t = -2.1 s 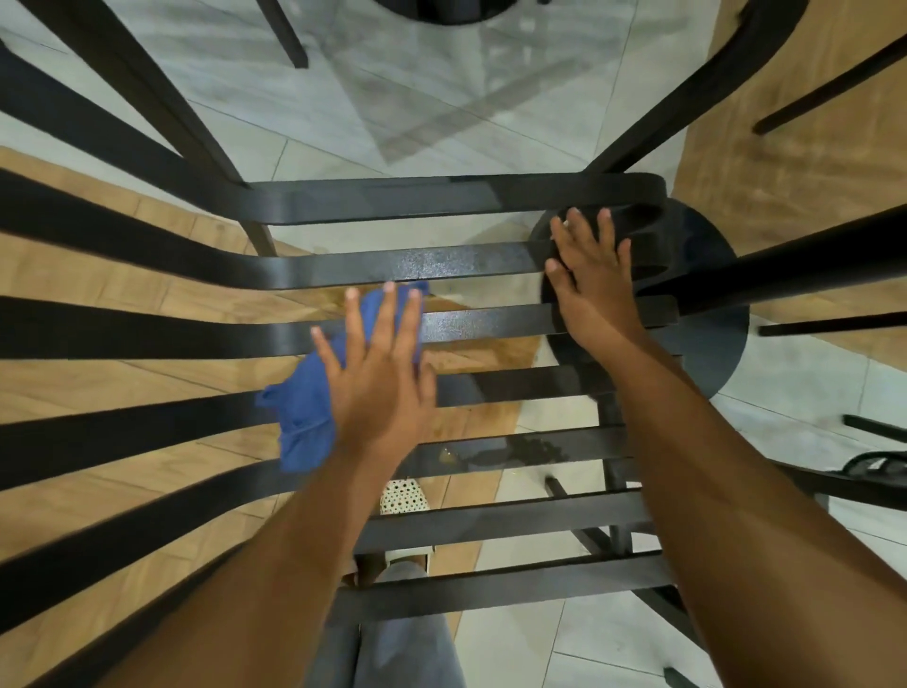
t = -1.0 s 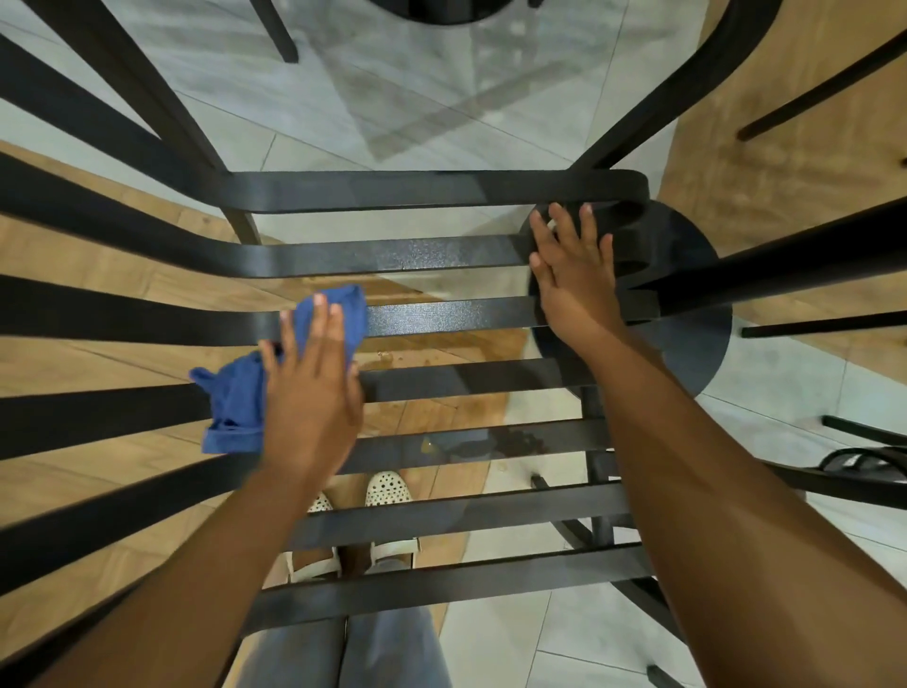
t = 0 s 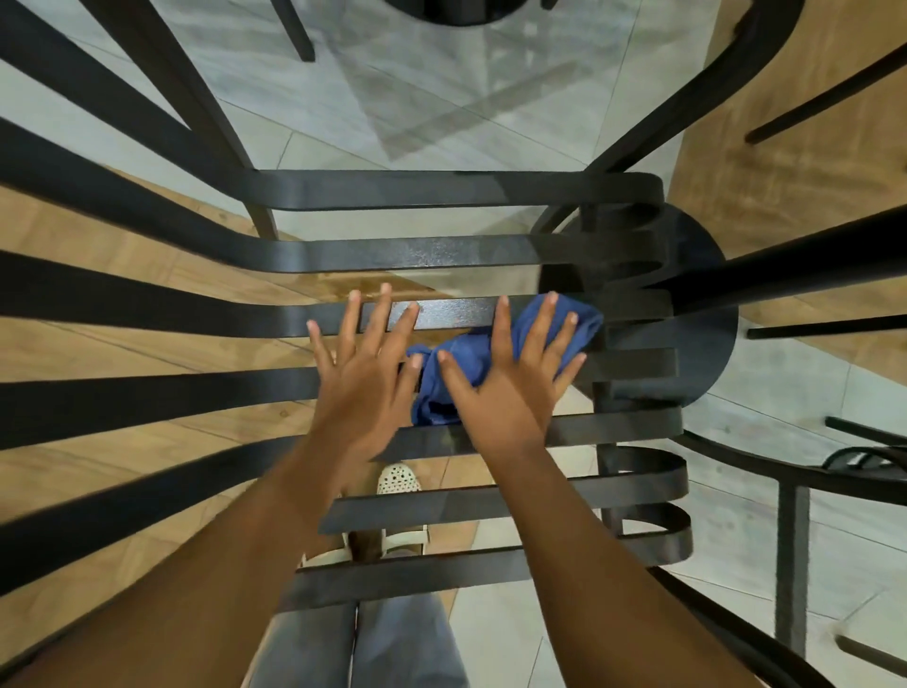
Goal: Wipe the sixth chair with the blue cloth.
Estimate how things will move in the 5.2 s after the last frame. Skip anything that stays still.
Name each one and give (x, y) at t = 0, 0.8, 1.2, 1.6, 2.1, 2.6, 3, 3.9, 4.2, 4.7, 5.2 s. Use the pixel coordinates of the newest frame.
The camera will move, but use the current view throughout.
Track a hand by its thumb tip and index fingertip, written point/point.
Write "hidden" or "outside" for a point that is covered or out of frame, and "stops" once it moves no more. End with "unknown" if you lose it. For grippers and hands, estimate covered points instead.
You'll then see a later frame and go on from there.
blue cloth: (479, 355) (492, 319) (509, 322) (581, 321) (425, 395) (583, 382) (533, 386) (445, 461) (542, 437) (563, 442) (417, 459)
left hand: (414, 347)/(412, 299) (417, 353)/(398, 297) (444, 371)/(439, 320) (413, 390)/(381, 366) (403, 359)/(382, 354) (402, 345)/(384, 359) (474, 356)/(447, 381) (417, 347)/(380, 367) (393, 337)/(362, 367) (405, 362)/(385, 361) (402, 357)/(392, 294)
right hand: (448, 348)/(505, 300) (485, 337)/(482, 289) (518, 320)/(524, 287) (608, 307)/(608, 272) (409, 408)/(450, 351) (582, 390)/(616, 340) (536, 399)/(559, 340) (446, 478)/(467, 406) (534, 451)/(588, 404) (561, 452)/(609, 396) (406, 483)/(453, 432)

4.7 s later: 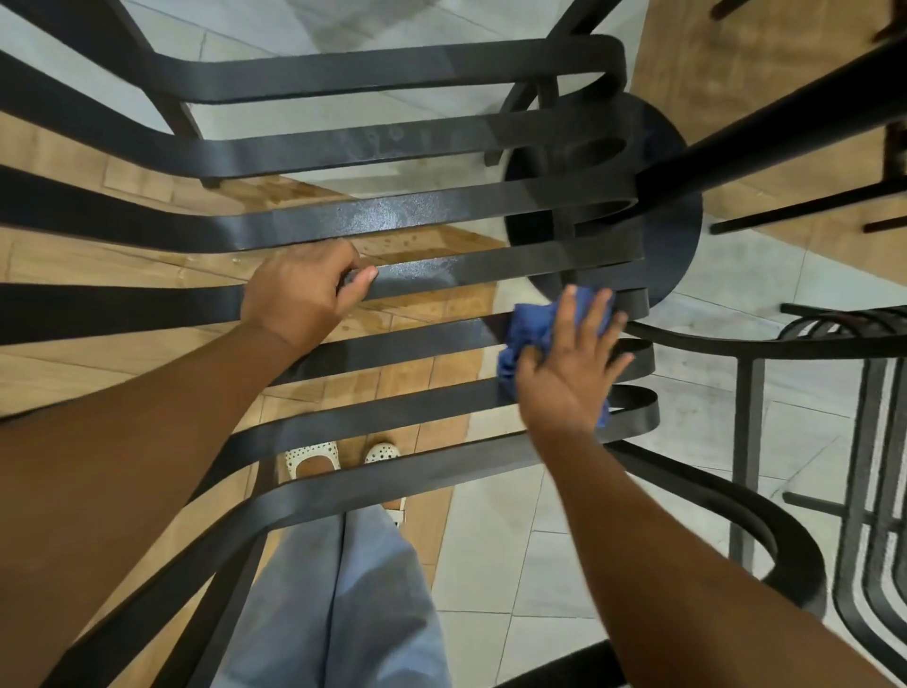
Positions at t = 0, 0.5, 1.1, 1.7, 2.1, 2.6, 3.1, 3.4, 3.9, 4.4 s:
blue cloth: (536, 332) (392, 364) (434, 353) (483, 374) (459, 361) (291, 386) (451, 367) (293, 412) (485, 415) (439, 428)
left hand: (366, 263)/(347, 268) (363, 259)/(343, 192) (378, 256)/(336, 189) (467, 385)/(480, 323) (525, 410)/(516, 355) (328, 441)/(325, 353) (481, 437)/(506, 370) (320, 487)/(349, 409) (527, 461)/(540, 410) (437, 460)/(385, 365)
right hand: (534, 342)/(578, 281) (384, 386)/(426, 335) (404, 374)/(490, 345) (480, 379)/(498, 322) (540, 340)/(535, 274) (525, 326)/(540, 275) (528, 324)/(540, 272) (527, 324)/(541, 273) (539, 326)/(532, 277) (474, 416)/(487, 365)

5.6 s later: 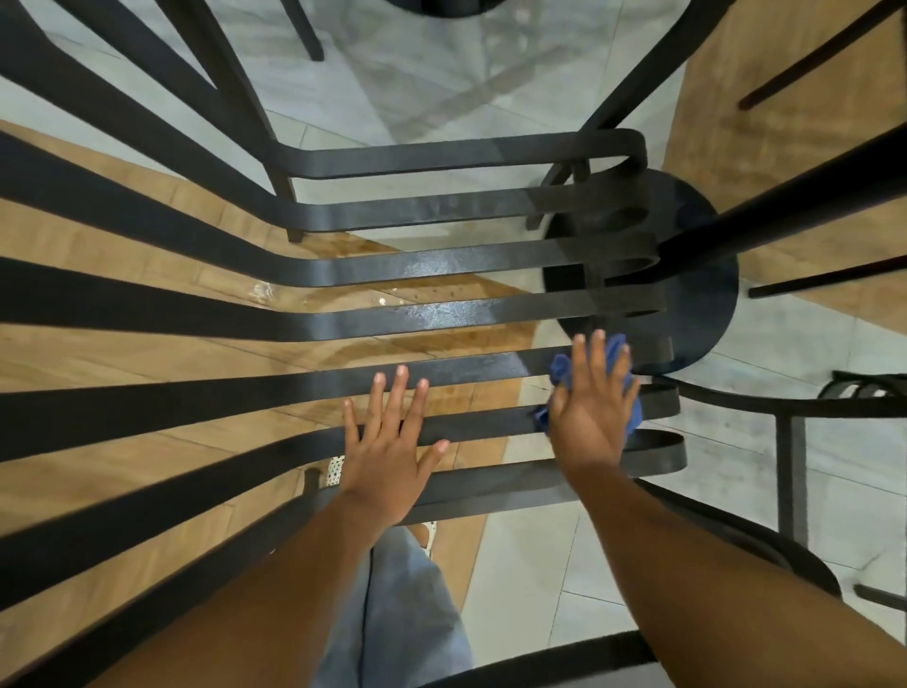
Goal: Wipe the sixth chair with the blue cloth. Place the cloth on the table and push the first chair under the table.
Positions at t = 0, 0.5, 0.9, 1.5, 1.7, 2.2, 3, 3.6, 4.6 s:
blue cloth: (587, 374) (498, 417) (435, 445) (443, 392) (463, 402) (504, 403) (709, 483) hidden outside
left hand: (440, 430)/(415, 380) (484, 382)/(455, 365) (453, 398)/(460, 418) (391, 318)/(397, 327) (428, 366)/(424, 300) (442, 386)/(467, 350) (662, 330)/(696, 198) outside outside
right hand: (565, 380)/(583, 334) (520, 389)/(539, 345) (444, 411)/(451, 397) (485, 427)/(534, 386) (534, 401)/(595, 372) (538, 450)/(558, 441) (672, 480)/(687, 449) unknown

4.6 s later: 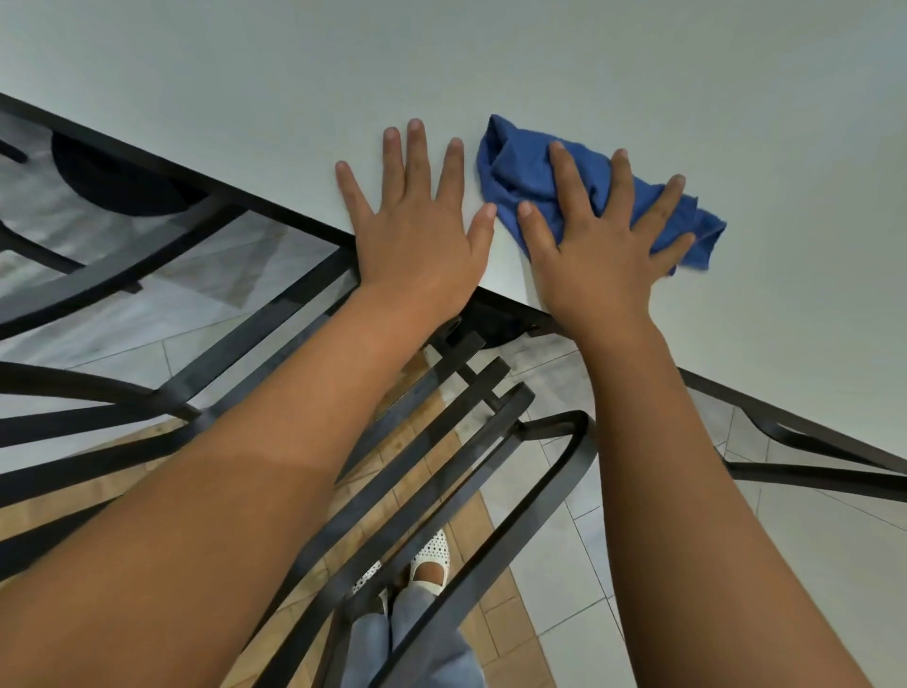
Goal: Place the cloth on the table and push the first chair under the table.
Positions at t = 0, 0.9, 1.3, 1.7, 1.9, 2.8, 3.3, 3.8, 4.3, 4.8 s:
blue cloth: (587, 187) (585, 266) stops
dark gray slatted armchair: (371, 437) (371, 437) (371, 437) (371, 437) (371, 437) (371, 437) (371, 437) (160, 520) (170, 518) (223, 525)
left hand: (485, 197)/(448, 126) (387, 348)/(380, 295) (346, 426)/(351, 384) (290, 495)/(304, 450) (258, 515)/(273, 471) (126, 646)/(190, 575) outside outside outside outside
right hand: (528, 200)/(561, 143) (479, 365)/(475, 307) (390, 437)/(391, 374) (334, 503)/(349, 436) (292, 542)/(323, 471) (143, 653)/(215, 553) outside outside outside outside

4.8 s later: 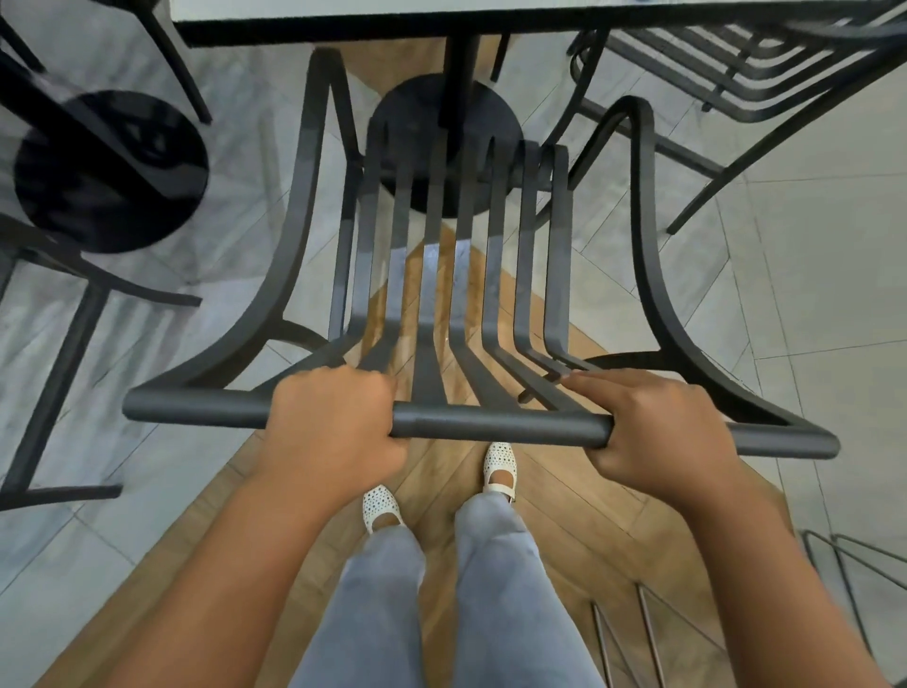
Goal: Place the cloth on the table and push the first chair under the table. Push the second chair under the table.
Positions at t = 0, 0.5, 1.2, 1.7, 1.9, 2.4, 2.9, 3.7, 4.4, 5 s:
dark gray slatted armchair: (456, 319) (487, 293) (486, 253) (491, 244) (491, 245) (491, 236) (762, 58) stops
left hand: (386, 412)/(385, 391) (478, 373)/(472, 344) (486, 278)/(453, 266) (497, 245)/(466, 238) (498, 247)/(468, 239) (540, 249)/(492, 211) (719, 274)/(672, 166) outside/(879, 169) (897, 207)/(857, 209) outside
right hand: (595, 448)/(567, 398) (660, 376)/(631, 328) (642, 285)/(612, 242) (652, 239)/(624, 207) (654, 239)/(631, 218) (646, 240)/(630, 228) (687, 260)/(698, 143) (849, 246)/outside (899, 226)/(881, 217) outside

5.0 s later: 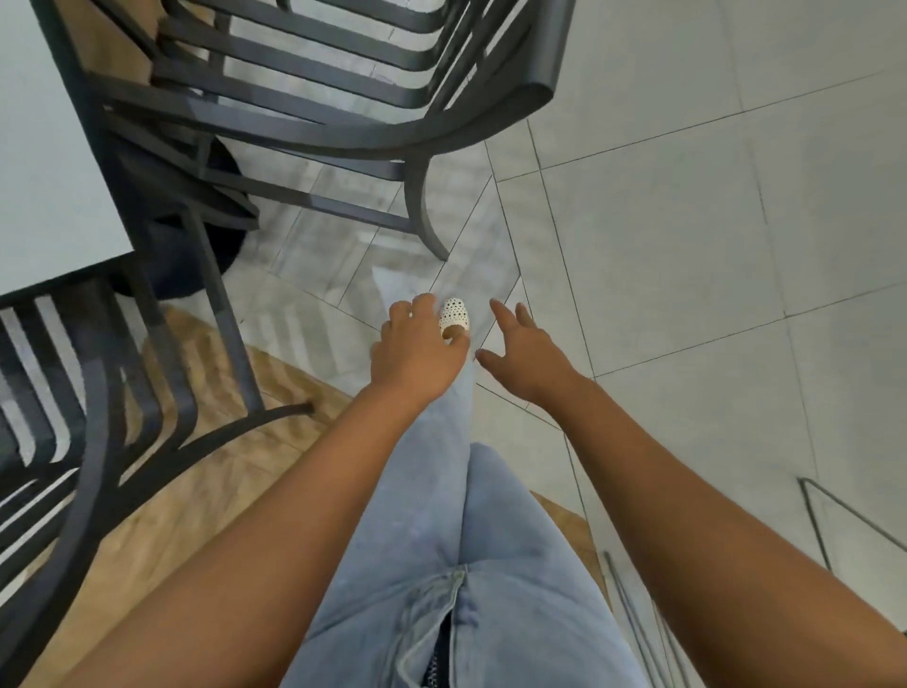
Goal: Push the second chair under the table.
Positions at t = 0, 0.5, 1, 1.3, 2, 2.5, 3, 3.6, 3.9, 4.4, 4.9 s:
dark gray slatted armchair: (397, 60) (397, 60) (397, 60) (397, 60) (412, 63) (423, 58) (423, 26) outside (365, 1) (343, 2) (338, 4)
left hand: (463, 326)/(429, 291) (434, 61)/(379, 58) outside outside outside outside outside outside outside outside outside
right hand: (478, 348)/(494, 292) (538, 127)/(548, 89) outside outside outside outside outside outside outside outside outside

